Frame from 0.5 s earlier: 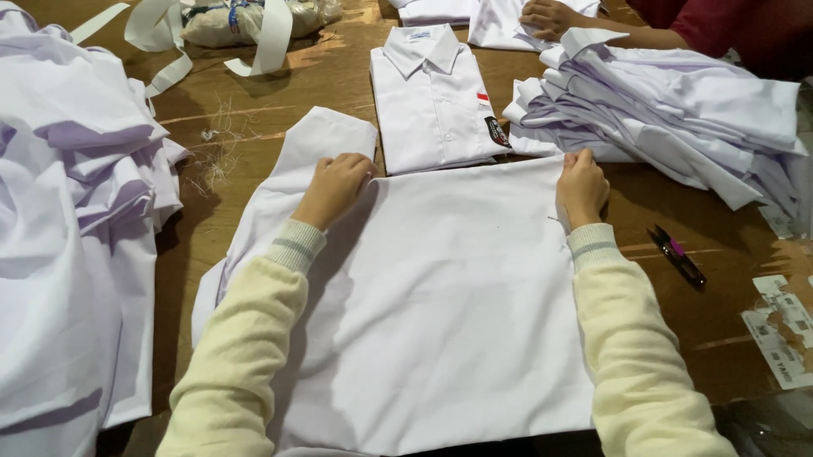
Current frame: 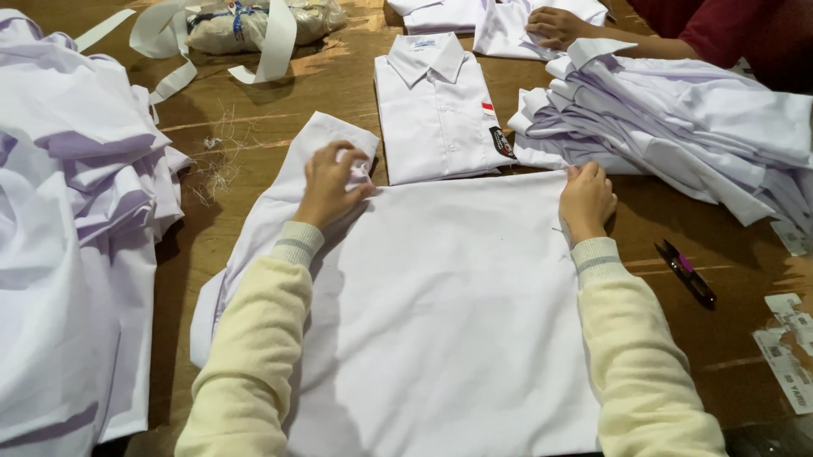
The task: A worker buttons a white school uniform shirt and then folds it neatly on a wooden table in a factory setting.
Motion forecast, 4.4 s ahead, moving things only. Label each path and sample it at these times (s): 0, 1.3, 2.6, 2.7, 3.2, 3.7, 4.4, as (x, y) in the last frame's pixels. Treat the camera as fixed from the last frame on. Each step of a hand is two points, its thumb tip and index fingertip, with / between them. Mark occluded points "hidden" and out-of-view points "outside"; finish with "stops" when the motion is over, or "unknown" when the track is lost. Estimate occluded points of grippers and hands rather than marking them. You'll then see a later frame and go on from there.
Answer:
left hand: (368, 180)/(357, 160) (354, 202)/(353, 184) (336, 277)/(315, 246) (336, 277)/(314, 245) (332, 276)/(314, 245) (259, 191)/(253, 197) (268, 190)/(259, 198)
right hand: (573, 167)/(582, 174) (495, 194)/(507, 177) (553, 249)/(577, 225) (569, 243)/(601, 226) (553, 244)/(574, 223) (561, 170)/(568, 174) (573, 161)/(582, 164)

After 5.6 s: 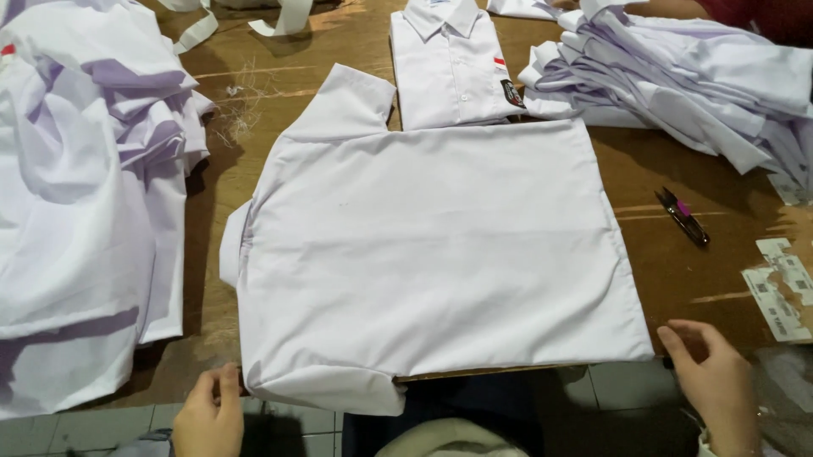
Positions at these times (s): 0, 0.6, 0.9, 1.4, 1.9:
left hand: (227, 364)/(232, 381) (225, 368)/(225, 376) (235, 368)/(224, 379) (244, 374)/(226, 383) (278, 332)/(269, 315)
right hand: (661, 329)/(671, 332) (647, 337)/(654, 340) (648, 343)/(655, 346) (644, 340)/(657, 345) (528, 328)/(546, 280)

